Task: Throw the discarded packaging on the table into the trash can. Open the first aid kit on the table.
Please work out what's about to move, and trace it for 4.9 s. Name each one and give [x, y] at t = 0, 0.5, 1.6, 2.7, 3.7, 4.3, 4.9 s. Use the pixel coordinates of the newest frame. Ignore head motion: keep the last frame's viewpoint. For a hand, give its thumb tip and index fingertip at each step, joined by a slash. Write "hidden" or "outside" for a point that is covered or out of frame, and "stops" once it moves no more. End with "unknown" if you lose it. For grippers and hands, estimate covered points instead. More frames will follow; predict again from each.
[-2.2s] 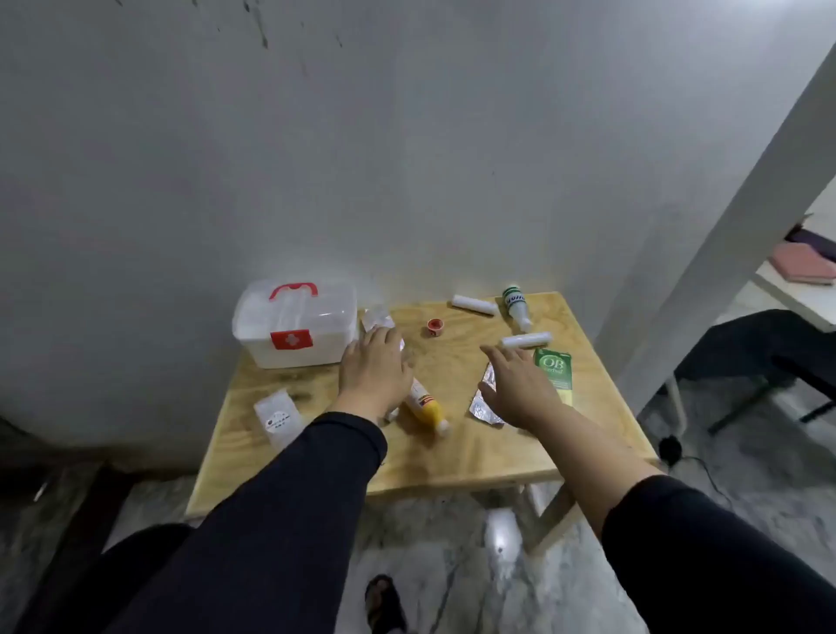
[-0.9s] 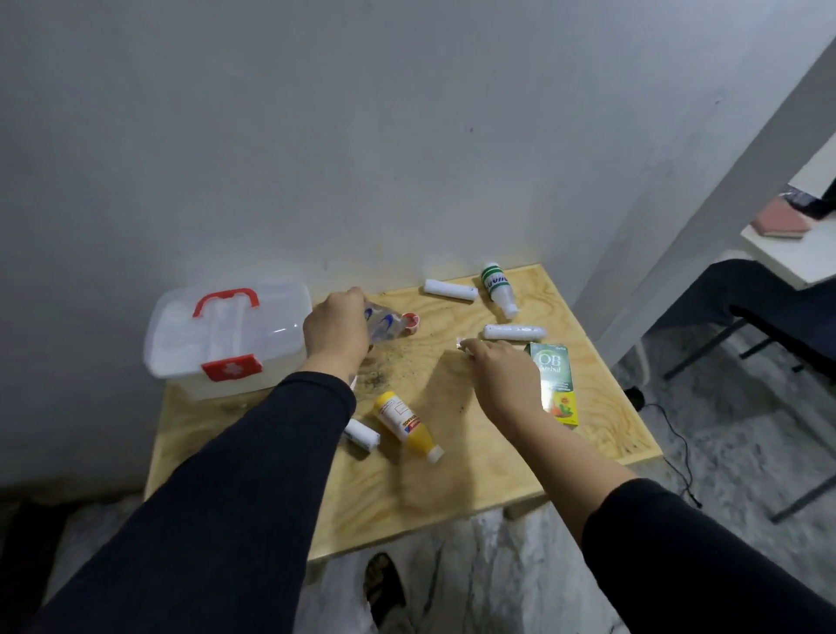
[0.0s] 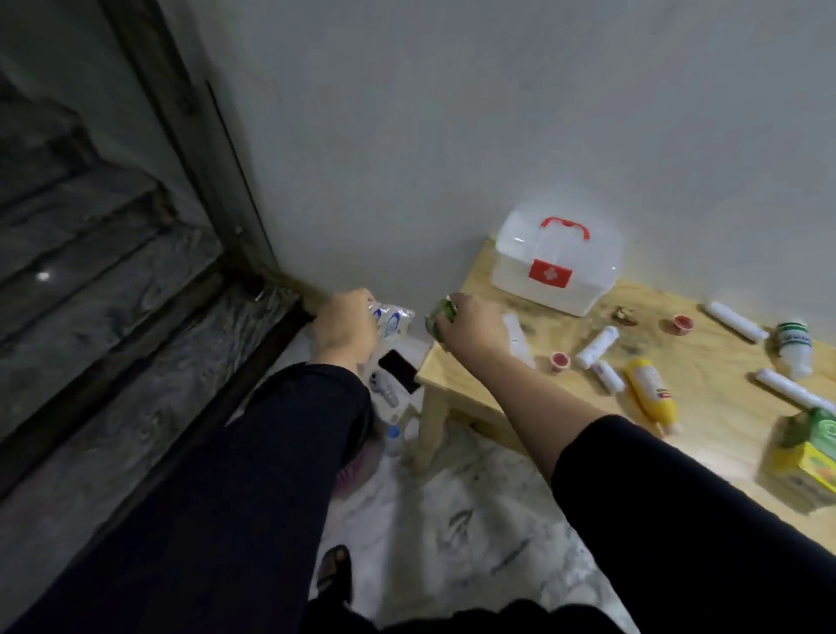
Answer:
clear wrapper with blue print: [391, 318] [283, 363] hidden hidden hidden hidden hidden
silver and green foil wrapper: [440, 318] [303, 358] hidden hidden hidden hidden hidden
first aid kit with clear lid: [558, 259] [558, 259] [558, 259] [558, 259] [553, 254] [561, 241] [563, 245]
left hand: [359, 312]/[371, 306] [260, 359]/[268, 356] [349, 280]/[364, 265] [517, 257]/[554, 220] [552, 210]/[569, 176] [567, 167]/[575, 155] [572, 157]/[587, 133]
right hand: [443, 310]/[445, 321] [311, 348]/[316, 354] [389, 290]/[404, 278] [553, 295]/[565, 251] [595, 254]/[629, 220] [591, 274]/[618, 260] [594, 275]/[624, 263]

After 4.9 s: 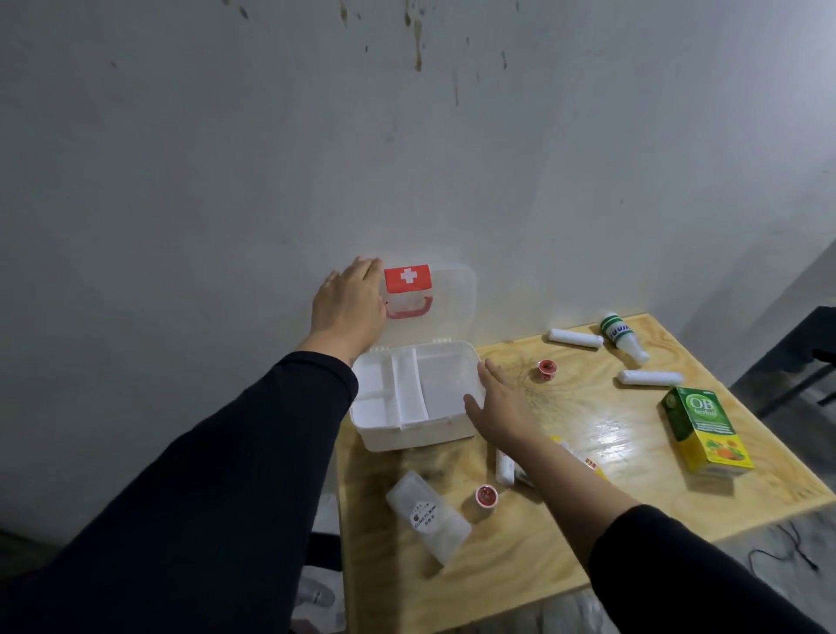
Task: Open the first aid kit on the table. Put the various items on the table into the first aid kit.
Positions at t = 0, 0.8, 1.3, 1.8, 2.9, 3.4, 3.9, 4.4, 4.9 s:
green and yellow medicine box: [707, 430] [707, 430] [714, 421] [680, 362] [440, 373] [427, 383] [440, 398] stops
left hand: [376, 294]/[376, 261] [596, 428]/[586, 410] [669, 432]/[649, 412] [626, 389]/[613, 365] [427, 417]/[382, 378] [430, 416]/[381, 379] [432, 414]/[383, 379] [421, 510]/[388, 475] [406, 579]/[370, 541]
right hand: [466, 391]/[481, 358] [677, 450]/[681, 430] [699, 451]/[730, 443] [701, 392]/[708, 345] [438, 382]/[439, 343] [426, 393]/[424, 362] [443, 394]/[435, 361] [441, 508]/[443, 474] [436, 547]/[449, 509]

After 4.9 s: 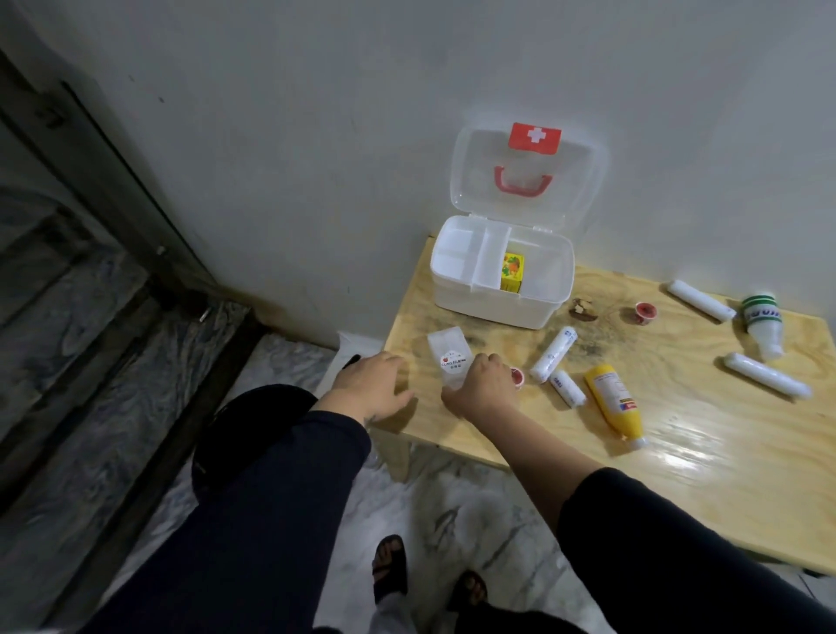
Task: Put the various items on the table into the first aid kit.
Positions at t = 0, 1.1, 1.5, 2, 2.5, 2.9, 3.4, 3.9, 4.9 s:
clear plastic case with label: [452, 357] [537, 256] [513, 256] stops
yellow bottle with white cap: [615, 403] [615, 403] [615, 403] [615, 403] [615, 403] [612, 398] [636, 362] [591, 232] [547, 260]
left hand: [415, 389]/[403, 356] [481, 271]/[444, 222] [481, 280]/[442, 221] [487, 275]/[456, 218] [555, 308]/[560, 283] [548, 328]/[552, 304] [550, 314]/[549, 296] [504, 278]/[487, 254] [527, 258]/[521, 251]
right hand: [449, 382]/[475, 367] [550, 273]/[564, 242] [516, 267]/[514, 246] [538, 257]/[534, 241] [628, 349]/[629, 331] [618, 425]/[641, 409] [665, 352]/[659, 339] [618, 205]/[620, 189] [611, 273]/[607, 263]

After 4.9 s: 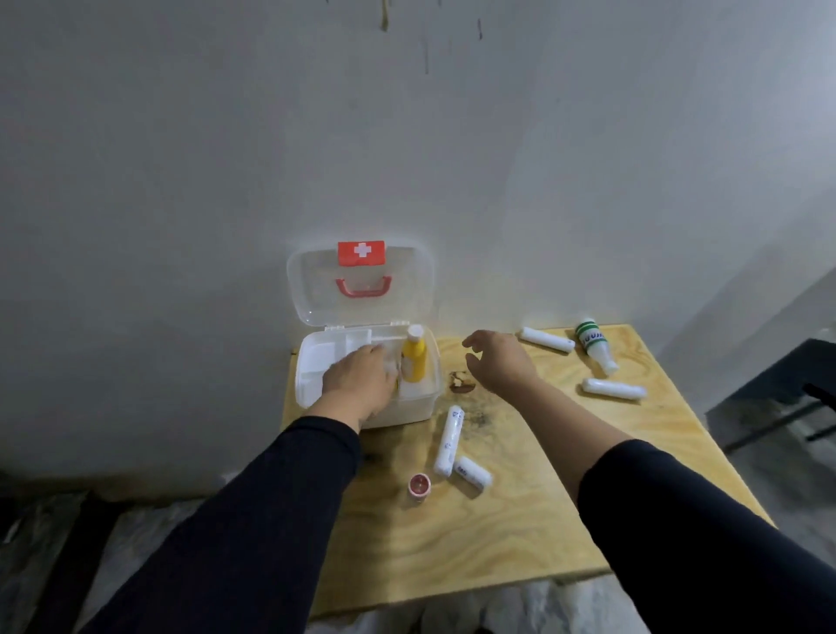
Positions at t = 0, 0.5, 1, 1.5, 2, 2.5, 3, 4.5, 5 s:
white bottle with green label: [596, 345] [596, 345] [598, 337] [588, 314] [457, 314] [420, 366] stops
white bandage roll: [547, 340] [547, 340] [547, 340] [547, 340] [547, 340] [547, 340] [547, 340] [537, 334] [532, 303]
white bandage roll: [614, 390] [614, 390] [614, 390] [614, 390] [614, 390] [614, 390] [614, 390] hidden [545, 290]
left hand: [393, 364]/[385, 355] [532, 352]/[531, 345] [563, 350]/[559, 344] [548, 331]/[544, 325] [424, 347]/[413, 329] [405, 380]/[369, 349] [396, 360]/[373, 351] [530, 349]/[514, 341] [523, 325]/[508, 316]
right hand: [471, 352]/[465, 342] [613, 361]/[603, 346] [619, 353]/[619, 345] [596, 295]/[590, 281] [467, 279]/[464, 263] [424, 352]/[419, 330] [446, 349]/[440, 330] [560, 334]/[551, 338] [545, 308]/[553, 309]

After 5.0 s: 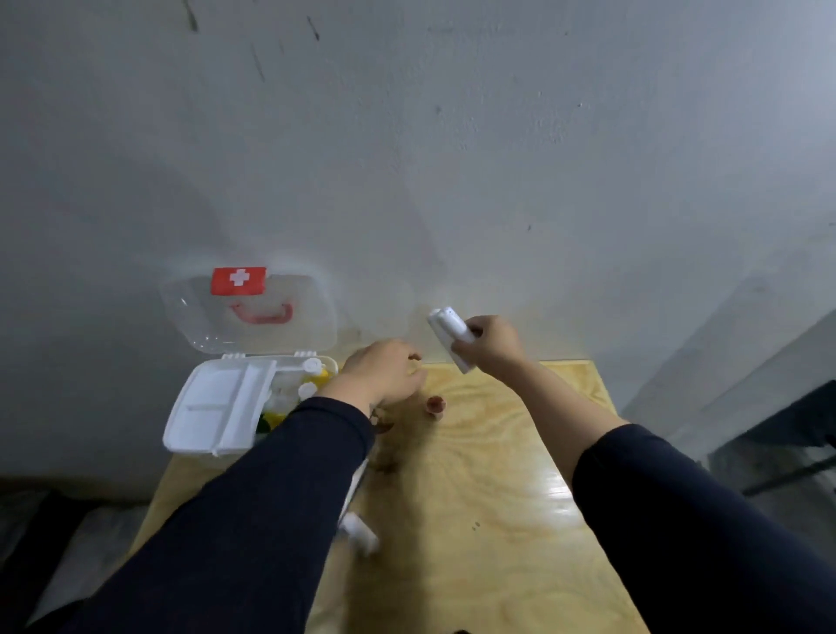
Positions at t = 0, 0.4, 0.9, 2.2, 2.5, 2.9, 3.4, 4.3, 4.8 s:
white bandage roll: [445, 340] [318, 336] [243, 380] [260, 422] [260, 422] [260, 422] [260, 422] hidden hidden
white bandage roll: [457, 327] [333, 323] [261, 380] [277, 427] [277, 427] [277, 427] [277, 427] hidden hidden
long printed bandage roll: [339, 493] [339, 493] [339, 493] [339, 493] [339, 493] [337, 475] [303, 385] [239, 423] [239, 423]
short white bandage roll: [359, 532] [359, 532] [359, 532] [358, 518] [370, 480] hidden hidden [210, 378] [203, 422]
left hand: [427, 367]/[420, 353] [297, 369]/[298, 339] [231, 445]/[221, 401] [230, 446]/[222, 400] [230, 445]/[223, 398] [231, 445]/[223, 398] [218, 435]/[181, 376] [214, 436]/[181, 377] [217, 439]/[187, 393]
right hand: [461, 347]/[466, 349] [333, 344]/[336, 344] [257, 401]/[262, 397] [345, 526]/[357, 500] [359, 482]/[374, 468] [338, 476]/[347, 453] [292, 391]/[318, 351] [211, 391]/[213, 360] [212, 395]/[211, 374]

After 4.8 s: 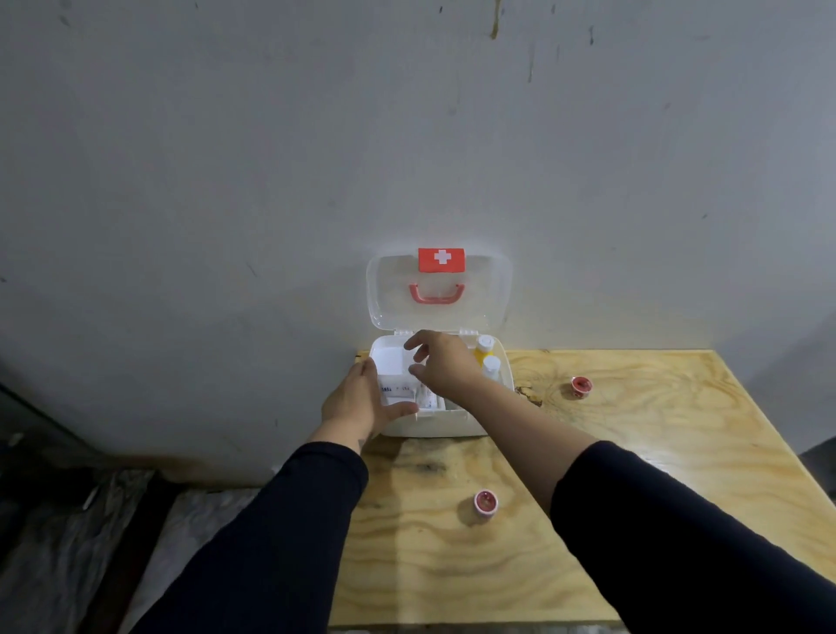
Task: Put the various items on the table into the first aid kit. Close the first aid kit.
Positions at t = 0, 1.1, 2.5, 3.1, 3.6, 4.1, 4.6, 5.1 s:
small red and white tape roll: [486, 503] [544, 454] [580, 339] [476, 339] [395, 339] [401, 354] stops
small red and white tape roll: [580, 387] [580, 387] [582, 330] [404, 344] [384, 348] stops
left hand: [418, 403]/[374, 364] [472, 365]/[456, 343] [561, 365]/[547, 347] [412, 390]/[371, 347] [411, 400]/[374, 347] [413, 402]/[371, 350] [411, 402]/[372, 354] [407, 270]/[387, 234]
right hand: [414, 363]/[407, 345] [541, 450]/[529, 440] [576, 332]/[560, 328] [404, 340]/[392, 335] [386, 344]/[385, 330] [392, 373]/[395, 350] [396, 352]/[394, 339] [456, 273]/[454, 240]

